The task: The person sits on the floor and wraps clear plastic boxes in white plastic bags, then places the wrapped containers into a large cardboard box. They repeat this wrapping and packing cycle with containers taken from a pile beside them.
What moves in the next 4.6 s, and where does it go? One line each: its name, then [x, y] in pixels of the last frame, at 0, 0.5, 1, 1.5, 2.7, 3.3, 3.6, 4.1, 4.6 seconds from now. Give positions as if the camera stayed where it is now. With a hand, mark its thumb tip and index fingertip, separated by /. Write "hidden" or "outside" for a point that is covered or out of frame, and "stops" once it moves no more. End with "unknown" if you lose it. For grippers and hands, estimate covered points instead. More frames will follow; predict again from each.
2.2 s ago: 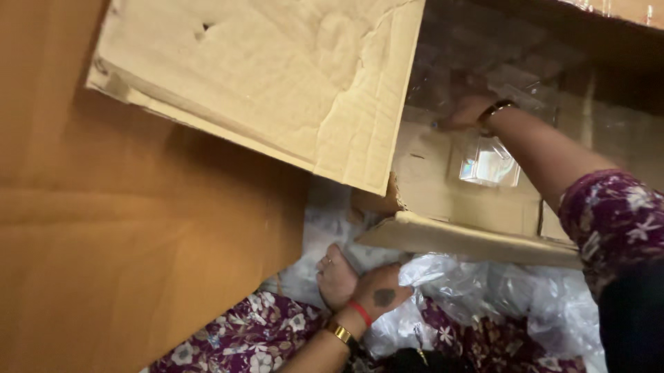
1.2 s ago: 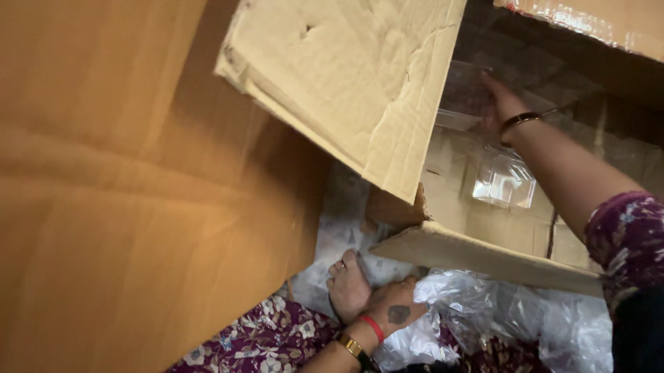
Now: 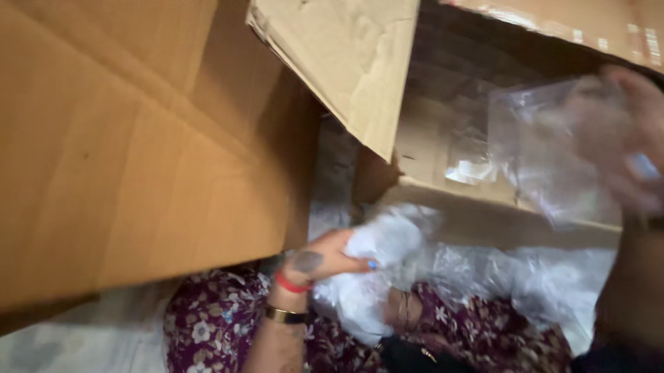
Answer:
bunch of white plastic bags: [371, 264] [319, 207] [319, 205] [324, 226] [339, 215] [334, 217] [336, 220] [336, 224] [337, 235]
clear plastic box: [550, 150] [405, 270] [406, 288] stops
clear plastic box: hidden hidden hidden hidden [628, 215] [415, 283] [419, 298] stops
left hand: [372, 265]/[377, 246] [315, 190]/[306, 170] [312, 191]/[302, 174] [319, 204]/[310, 186] [335, 198]/[327, 184] [326, 212]/[312, 190] [328, 210]/[319, 198] [330, 208]/[322, 193] [330, 219]/[322, 202]
right hand: [581, 132]/[575, 105] [416, 255]/[411, 237] [429, 266]/[432, 248] [484, 179]/[501, 171] [565, 228]/[608, 203] [439, 262]/[446, 243] [531, 245]/[534, 235] [467, 159]/[470, 124] [482, 146]/[492, 140]

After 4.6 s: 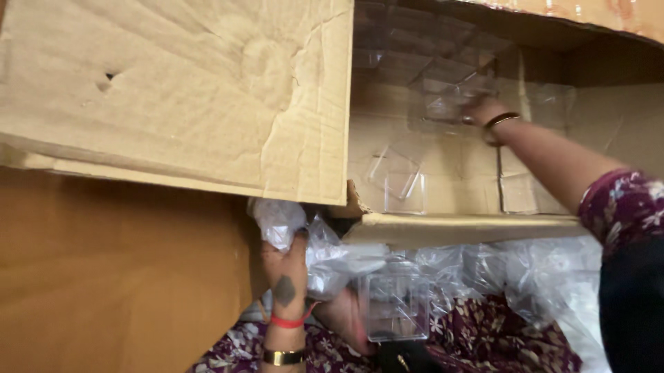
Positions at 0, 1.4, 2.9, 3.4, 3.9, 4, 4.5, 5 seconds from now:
bunch of white plastic bags: [311, 247] [319, 239] [351, 225] [433, 340] [322, 372] [328, 360] outside [343, 361]
clear plastic box: hidden hidden [471, 54] [527, 315] [324, 318] [335, 311] [374, 356] [378, 327]
clear plastic lid: hidden hidden [495, 91] [516, 334] outside outside outside [395, 343]
left hand: [301, 232]/[290, 214] [316, 229]/[308, 213] [355, 218]/[345, 209] [435, 362]/[446, 282] outside/[299, 279] [289, 363]/[303, 271] outside/[351, 287] outside/[346, 275]
right hand: [450, 122]/[459, 114] [430, 112]/[450, 77] [488, 79]/[498, 69] [540, 363]/[513, 362] outside outside outside/[474, 370] outside/[401, 299]

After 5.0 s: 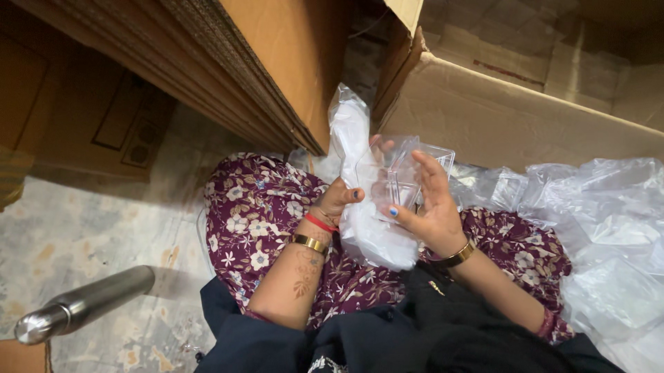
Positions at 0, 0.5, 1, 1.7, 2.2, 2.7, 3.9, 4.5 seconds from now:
bunch of white plastic bags: [361, 192] [366, 191] [378, 186] [381, 186] [381, 189] stops
clear plastic box: [394, 171] [404, 173] [414, 165] [419, 163] [416, 163] [411, 175] [416, 172] [410, 168]
clear plastic lid: [405, 189] [413, 182] [422, 178] [425, 178] [424, 176] [453, 162] [423, 184] [421, 181]
left hand: [361, 194]/[377, 137] [370, 199]/[386, 139] [378, 190]/[394, 132] [380, 187]/[396, 127] [382, 189]/[394, 128] [384, 196]/[397, 136] [383, 200]/[395, 139] [379, 195]/[391, 142]
right hand: [392, 213]/[418, 156] [399, 212]/[426, 163] [414, 209]/[437, 159] [414, 208]/[438, 159] [413, 205]/[437, 157] [435, 198]/[464, 148] [411, 212]/[435, 176] [414, 206]/[433, 168]

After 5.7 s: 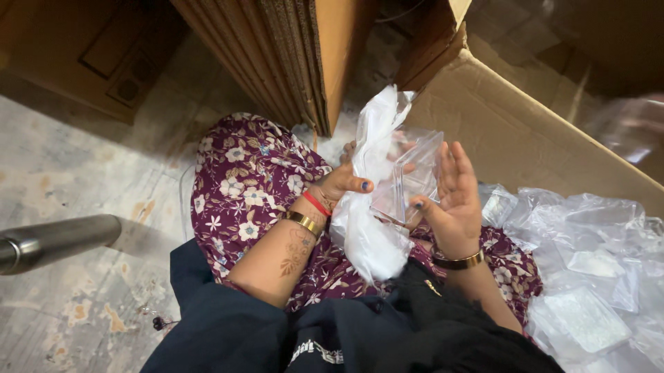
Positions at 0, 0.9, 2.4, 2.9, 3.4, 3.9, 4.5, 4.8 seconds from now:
bunch of white plastic bags: [371, 189] [365, 185] [447, 238] [444, 264] [424, 266] [435, 208] [436, 194] [436, 200]
clear plastic box: [409, 174] [468, 174] [483, 169] [483, 169] [483, 169] [483, 169] [465, 175] [457, 178]
clear plastic lid: [415, 186] [464, 181] hidden hidden hidden hidden hidden hidden
left hand: [369, 186]/[397, 135] [364, 148]/[363, 140] [417, 242]/[412, 213] [452, 238]/[442, 234] [433, 233]/[432, 234] [410, 151]/[409, 143] [416, 137]/[421, 127] [412, 140]/[416, 137]
right hand: [414, 200]/[455, 147] [484, 177]/[479, 171] [478, 232]/[484, 228] [477, 243]/[471, 233] [462, 250]/[442, 238] [466, 190]/[470, 185] [471, 178]/[474, 164] [453, 171]/[448, 163]

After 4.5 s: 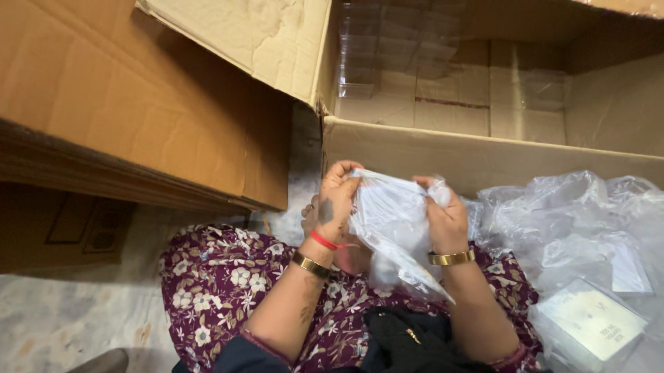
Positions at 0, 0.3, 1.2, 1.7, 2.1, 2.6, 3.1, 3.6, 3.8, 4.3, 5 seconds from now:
bunch of white plastic bags: [399, 223] [411, 225] [425, 326] [470, 292] outside outside [461, 320] [441, 318] [436, 304] [431, 236] [404, 250]
clear plastic box: [378, 211] [378, 211] [378, 211] [378, 211] [378, 211] [378, 211] [378, 211] [378, 211] [378, 211] [389, 207] [391, 228]
clear plastic box: [393, 204] [395, 207] [357, 315] [445, 262] hidden hidden hidden hidden hidden hidden hidden
left hand: [361, 177]/[361, 167] [363, 179]/[367, 175] [263, 244]/[284, 252] [279, 270]/[274, 253] [287, 256]/[278, 240] [331, 274]/[330, 248] [415, 278]/[413, 273] [407, 275]/[409, 275] [357, 224]/[368, 234] [363, 180]/[359, 176] [356, 195]/[355, 188]
right hand: [426, 195]/[423, 181] [416, 192]/[409, 185] [418, 329]/[413, 291] [500, 316]/[526, 276] outside outside [511, 303]/[475, 269] [468, 291]/[460, 287] [483, 278]/[453, 278] [411, 189]/[412, 180] [407, 207]/[406, 200]

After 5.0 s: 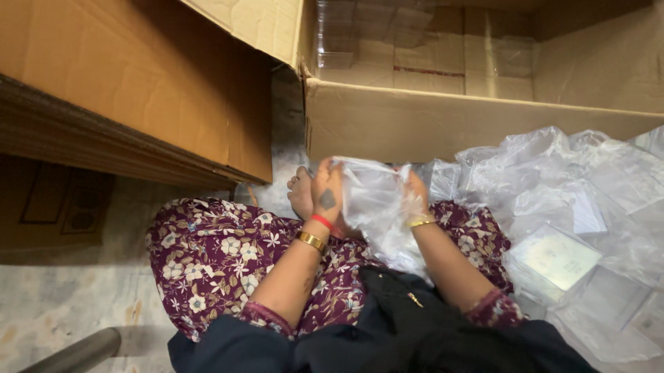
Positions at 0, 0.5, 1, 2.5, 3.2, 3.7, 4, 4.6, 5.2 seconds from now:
bunch of white plastic bags: [386, 212] [589, 235] hidden [404, 214] [392, 209] [382, 211] [368, 223] [392, 241] [423, 265]
clear plastic box: [373, 192] [631, 179] hidden hidden hidden hidden hidden hidden hidden
left hand: [339, 163]/[337, 157] [318, 206]/[312, 188] [325, 226]/[325, 213] [328, 154]/[334, 164] [340, 169]/[340, 165] [336, 166]/[336, 164] [320, 162]/[318, 159] [304, 155]/[298, 145] [355, 173]/[362, 161]
right hand: [387, 172]/[386, 166] [642, 243]/outside unknown

